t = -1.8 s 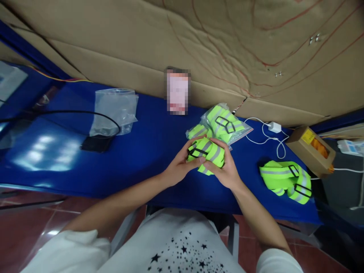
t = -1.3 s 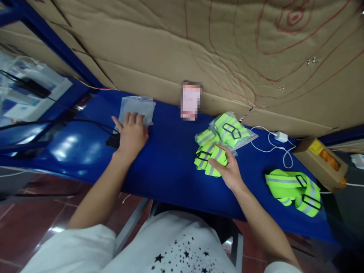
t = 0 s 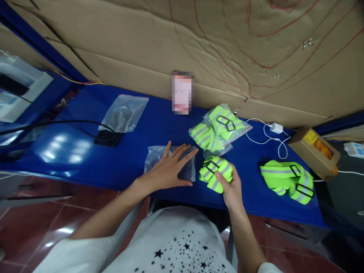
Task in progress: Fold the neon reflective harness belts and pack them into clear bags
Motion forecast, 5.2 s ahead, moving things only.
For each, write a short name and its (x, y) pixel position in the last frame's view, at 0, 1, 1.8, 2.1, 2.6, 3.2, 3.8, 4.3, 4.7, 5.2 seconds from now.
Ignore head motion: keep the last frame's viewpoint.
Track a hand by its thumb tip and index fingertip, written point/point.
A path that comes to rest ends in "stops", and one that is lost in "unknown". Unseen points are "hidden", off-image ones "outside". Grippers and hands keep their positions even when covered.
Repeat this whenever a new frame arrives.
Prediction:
folded neon reflective harness belt: (216, 174) (211, 176) (205, 182) (204, 180) (201, 182) (202, 179) (197, 188) (196, 181) (197, 176) (194, 183)
clear zip bag: (169, 163) (175, 173) (172, 185) (176, 185) (173, 183) (174, 187) (171, 200) (176, 195) (177, 188) (181, 193)
left hand: (193, 184)/(198, 150) (203, 193)/(203, 159) (201, 192)/(203, 166) (205, 187)/(205, 167) (203, 195)/(206, 169) (206, 191)/(207, 157) (202, 206)/(208, 178) (205, 196)/(210, 163) (204, 193)/(206, 158) (209, 195)/(212, 163)
right hand: (217, 172)/(222, 163) (208, 177)/(211, 163) (203, 183)/(202, 171) (205, 177)/(204, 174) (202, 176)/(201, 171) (205, 177)/(204, 167) (203, 188)/(201, 182) (201, 179)/(195, 174) (205, 180)/(204, 173) (199, 179)/(194, 182)

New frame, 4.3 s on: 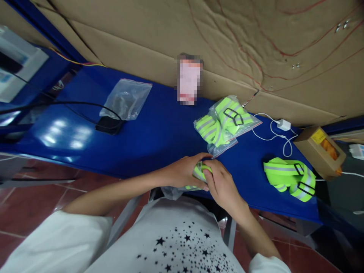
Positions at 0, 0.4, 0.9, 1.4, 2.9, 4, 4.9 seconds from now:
folded neon reflective harness belt: (200, 174) (201, 169) (198, 175) (193, 191) (192, 162) (196, 159) (197, 163)
clear zip bag: (181, 186) (183, 180) (186, 185) (191, 189) (193, 159) (198, 154) (198, 158)
left hand: (208, 189)/(214, 157) (208, 185)/(210, 151) (212, 187)/(216, 157) (221, 189)/(223, 158) (197, 143)/(202, 147) (199, 151)/(206, 139) (201, 157)/(211, 144)
right hand: (205, 172)/(200, 166) (210, 173)/(209, 166) (204, 172)/(199, 175) (208, 195)/(199, 179) (217, 152)/(218, 157) (222, 143)/(225, 145) (217, 147)/(219, 150)

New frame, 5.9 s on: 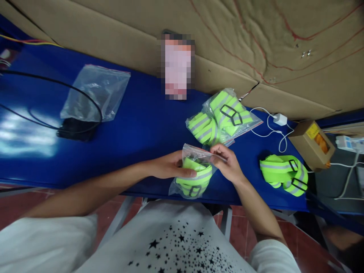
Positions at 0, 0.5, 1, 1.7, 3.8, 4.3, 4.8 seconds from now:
folded neon reflective harness belt: (194, 177) (194, 180) (195, 187) (196, 189) hidden (196, 160) (197, 163)
clear zip bag: (195, 172) (194, 174) (194, 182) (195, 184) hidden (196, 159) (198, 160)
left hand: (197, 176)/(209, 156) (199, 171)/(207, 158) (201, 179)/(208, 171) (205, 172)/(204, 172) unknown
right hand: (210, 158)/(212, 158) (208, 157)/(209, 158) (206, 164)/(206, 163) (205, 163)/(206, 164) (192, 151)/(206, 151) (196, 155)/(205, 157) (204, 153)/(209, 157)

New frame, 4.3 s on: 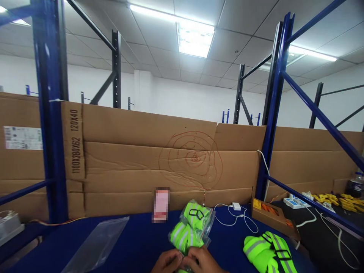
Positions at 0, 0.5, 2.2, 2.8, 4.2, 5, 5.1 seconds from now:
folded neon reflective harness belt: (182, 271) outside (124, 227) (129, 234) (131, 234) (128, 237) (128, 237)
clear zip bag: (183, 268) (184, 269) (125, 226) (131, 233) (133, 232) (129, 235) (129, 235)
neon reflective harness belt with black buckles: (268, 253) (268, 253) (268, 253) (268, 253) (271, 254) outside outside
left hand: (183, 255)/(179, 270) (179, 257)/(183, 255) (123, 220)/(110, 220) (129, 228)/(119, 223) (130, 228)/(124, 221) (162, 239)/(164, 225) outside/(197, 263)
right hand: (181, 262)/(192, 268) (187, 254)/(195, 266) (195, 245)/(197, 259) (198, 241)/(200, 256) (247, 258)/(248, 243) outside outside

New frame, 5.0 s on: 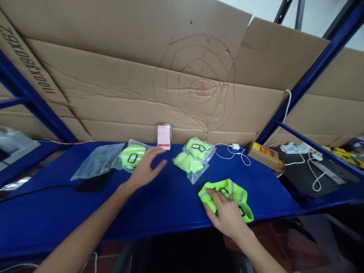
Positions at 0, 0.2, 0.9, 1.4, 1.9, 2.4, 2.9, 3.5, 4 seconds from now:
neon reflective harness belt with black buckles: (226, 199) (212, 202) (196, 175) (191, 177) (193, 177) (191, 181) (189, 182) (191, 183) (194, 185)
left hand: (164, 162)/(165, 153) (187, 209)/(196, 179) (185, 170)/(184, 165) (184, 171)/(184, 164) (173, 159)/(177, 156) (182, 173)/(184, 164) (182, 173)/(182, 166) (180, 173)/(183, 168) (181, 175)/(182, 170)
right hand: (208, 204)/(205, 191) (195, 201)/(192, 194) (193, 159)/(188, 167) (190, 175)/(189, 154) (193, 163)/(196, 170) (190, 166)/(198, 177) (189, 167)/(198, 178) (182, 184)/(181, 164) (184, 178)/(186, 168)

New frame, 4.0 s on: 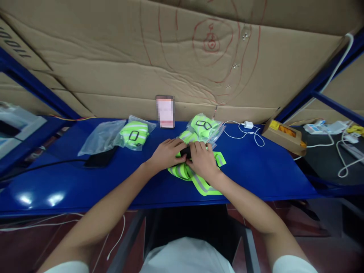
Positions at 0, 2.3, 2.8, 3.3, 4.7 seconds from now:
neon reflective harness belt with black buckles: (197, 167) (191, 163) (188, 176) (186, 176) (195, 177)
left hand: (184, 153)/(186, 148) (49, 129)/(49, 131) (26, 132)/(37, 131) (73, 144)/(88, 143) (166, 202)/(172, 183)

